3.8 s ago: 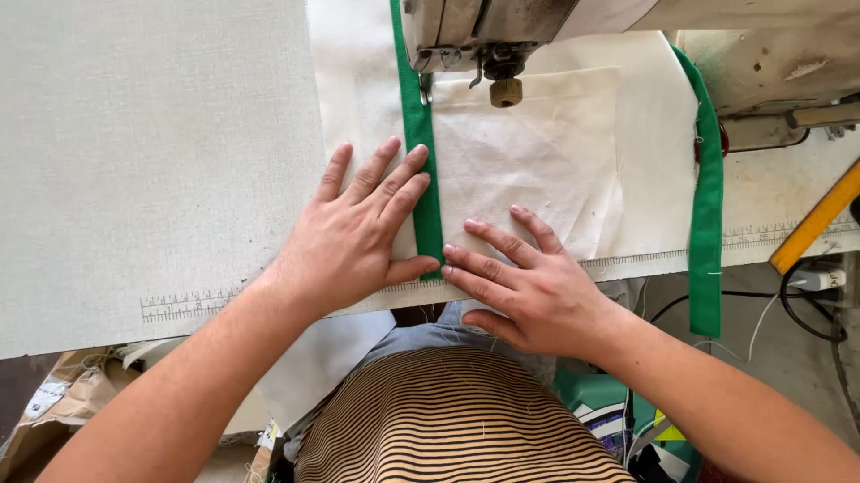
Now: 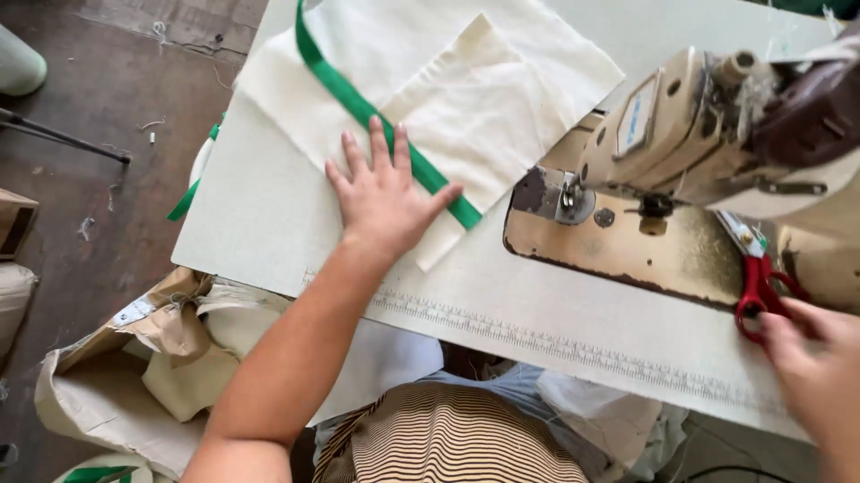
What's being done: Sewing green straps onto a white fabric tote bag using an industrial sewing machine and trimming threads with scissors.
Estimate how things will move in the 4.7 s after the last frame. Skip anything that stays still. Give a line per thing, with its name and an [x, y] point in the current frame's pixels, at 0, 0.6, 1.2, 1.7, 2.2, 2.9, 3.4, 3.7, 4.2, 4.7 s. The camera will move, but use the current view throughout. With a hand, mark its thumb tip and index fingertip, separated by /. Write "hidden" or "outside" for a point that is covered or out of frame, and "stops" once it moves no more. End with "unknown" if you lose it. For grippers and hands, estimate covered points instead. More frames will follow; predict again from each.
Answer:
white fabric tote panel with pocket: [423, 114] [335, 165] [317, 189] [320, 194] [365, 93] [404, 200] [404, 200] [404, 200] [403, 180] [385, 183]
green fabric strap: [363, 110] [275, 216] [283, 254] [408, 238] [446, 237] [458, 331] [566, 372] [523, 379] [465, 316] [449, 303]
red-handled scissors: [757, 275] [736, 299] [511, 322] [651, 341] [732, 273] [741, 268] stops
left hand: [464, 181]/[396, 122] [448, 235]/[432, 162] [442, 248]/[417, 182] [389, 311]/[420, 245] [461, 19]/[452, 5] [321, 477]/[308, 476] [412, 420]/[389, 395] [364, 123]/[373, 125] [398, 56]/[400, 43] [405, 58]/[406, 62]
right hand: [771, 317]/[781, 300] [743, 340]/[737, 337] [507, 337]/[514, 377] [624, 369]/[641, 389] [707, 315]/[745, 280] [428, 432]/[455, 426] [445, 475]/[431, 395] [509, 341]/[501, 283] [461, 278]/[462, 278] [449, 282]/[447, 273]

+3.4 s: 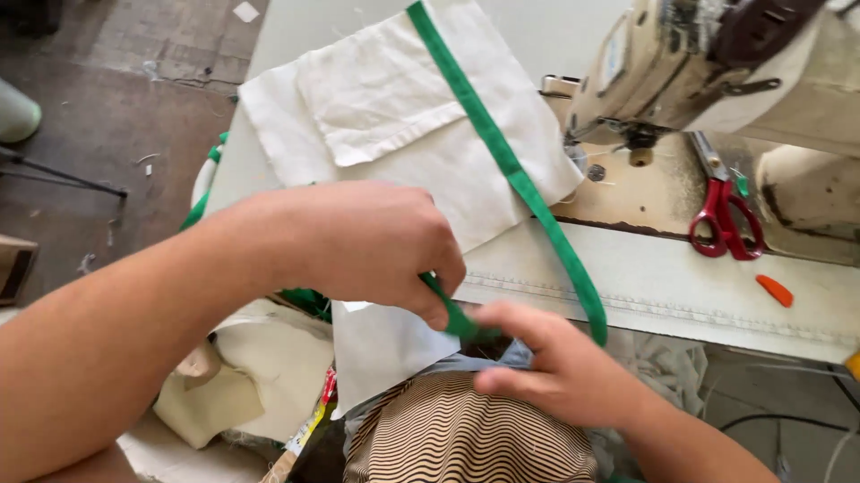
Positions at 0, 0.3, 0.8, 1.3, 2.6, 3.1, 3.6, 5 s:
white fabric tote panel with pocket: [410, 141] [410, 141] [400, 153] [385, 152] [381, 138] [388, 142] [390, 162] [351, 159]
green fabric strap: [571, 268] [533, 293] [472, 274] [456, 259] [448, 256] [480, 261] [460, 269] [459, 270]
orange tailor's chalk: [774, 290] [774, 290] [774, 290] [774, 290] [774, 290] [774, 290] [774, 290] [446, 197]
left hand: [439, 325]/[415, 310] [368, 76]/[375, 80] [383, 50]/[384, 39] [391, 47]/[392, 51] [417, 92]/[398, 47] unknown
right hand: [474, 380]/[452, 321] [517, 267]/[503, 218] [466, 226]/[466, 226] [454, 234]/[452, 227] [444, 257]/[443, 229] [481, 251]/[469, 244] [459, 256]/[454, 243] [459, 195]/[451, 194]

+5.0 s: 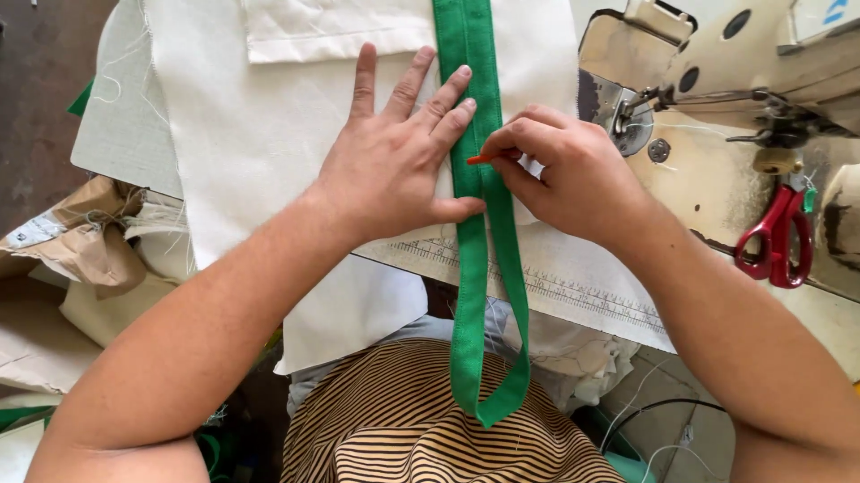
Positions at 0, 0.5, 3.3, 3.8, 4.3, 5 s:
white fabric tote panel with pocket: [356, 74] [341, 83] [335, 82] [334, 65] [466, 213] [560, 320]
green fabric strap: [472, 255] [473, 259] [457, 313] [315, 319] [349, 345] [382, 369]
orange tailor's chalk: [481, 158] [462, 161] [823, 346] stops
right hand: [499, 158]/[488, 154] [480, 158]/[469, 159] [467, 340]/[476, 323] [289, 308]/[304, 296] [337, 196]/[317, 158] [565, 349]/[578, 308]

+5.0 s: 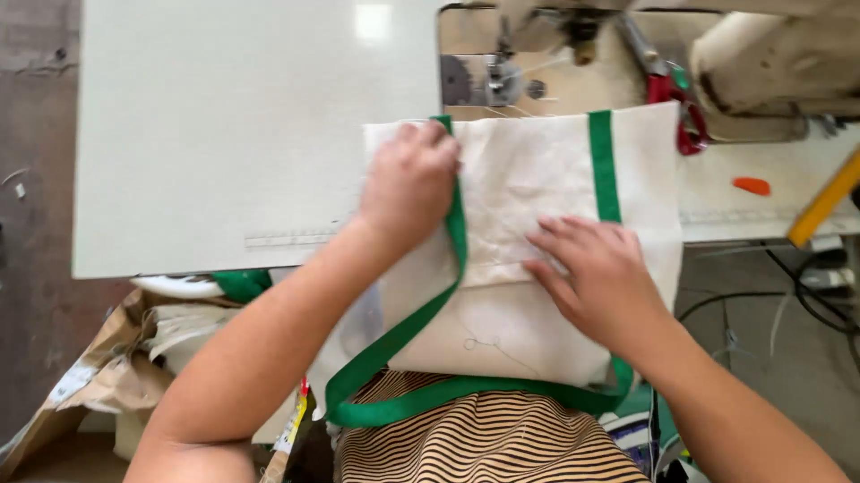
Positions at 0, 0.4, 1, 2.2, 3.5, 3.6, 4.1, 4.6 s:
white fabric tote panel with pocket: [511, 248] [534, 228] [526, 224] [531, 216] [536, 224] [537, 223] [539, 202] [543, 201]
green fabric strap: [383, 349] [377, 327] [370, 315] [382, 303] [358, 304] [357, 309] [401, 303] [411, 299]
left hand: [456, 170]/[445, 146] [444, 166]/[441, 105] [437, 135]/[456, 86] [467, 127]/[461, 123] [453, 104]/[451, 110] [457, 101]/[456, 106] [442, 112]/[448, 110] [436, 115]/[448, 117]
right hand: [523, 268]/[521, 233] [469, 207]/[470, 177] [444, 150]/[478, 100] [514, 129]/[523, 114] [470, 123]/[483, 108] [467, 142]/[459, 137] [471, 197]/[463, 195] [469, 203]/[459, 200]

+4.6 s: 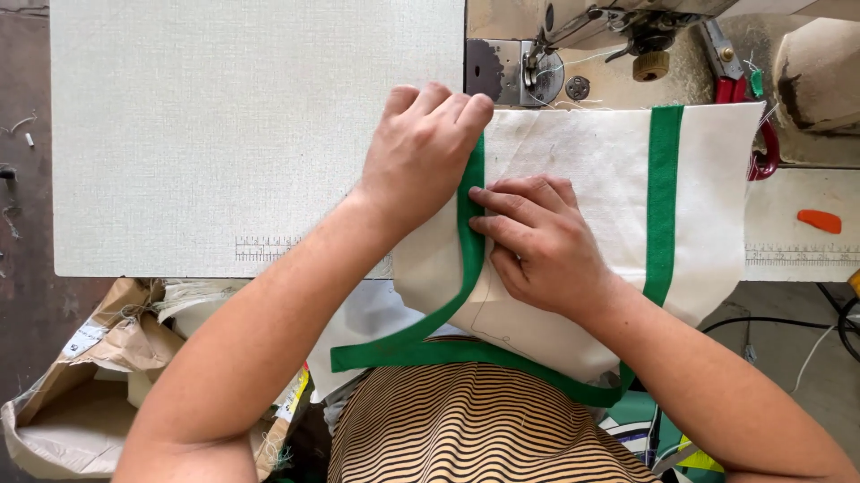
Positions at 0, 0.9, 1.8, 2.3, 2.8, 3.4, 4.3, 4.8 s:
white fabric tote panel with pocket: [571, 235] [568, 237] [643, 145] [651, 147] [639, 190] [657, 202] [666, 240] [664, 235]
green fabric strap: [410, 333] [436, 305] [489, 262] [491, 261] [483, 272] [482, 274] [511, 259] [500, 315]
left hand: [455, 120]/[470, 124] [473, 182]/[471, 149] [522, 165]/[520, 105] [522, 162]/[521, 105] [529, 174]/[520, 107] [535, 168]/[523, 102] [533, 268]/[499, 214] [502, 331]/[477, 231]
right hand: [484, 230]/[474, 224] [470, 234]/[475, 176] [511, 204]/[522, 121] [515, 198]/[524, 115] [722, 171]/[751, 126] outside [620, 111]/[628, 70] [512, 276]/[543, 237]

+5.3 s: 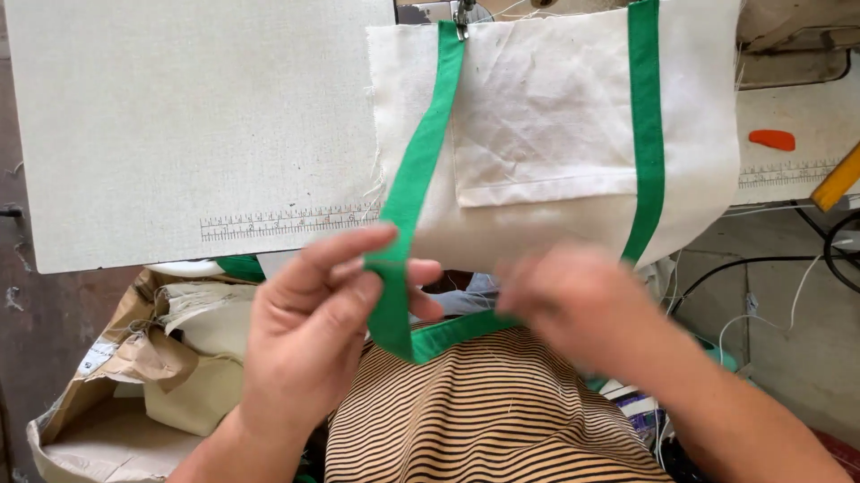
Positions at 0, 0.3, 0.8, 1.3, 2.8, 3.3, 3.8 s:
white fabric tote panel with pocket: [551, 148] [540, 142] [532, 144] [540, 132] [530, 119] [519, 94] [549, 102]
green fabric strap: [392, 262] [511, 288] [472, 288] [466, 275] [475, 203] [486, 165] [480, 173]
left hand: [373, 287]/[389, 230] [553, 437]/[568, 365] [446, 111]/[447, 84] [462, 154]/[453, 82] outside outside outside
right hand: [507, 322]/[507, 309] [464, 235]/[467, 209] [447, 259]/[446, 237] [466, 254]/[450, 238] [523, 37]/[514, 30] outside outside

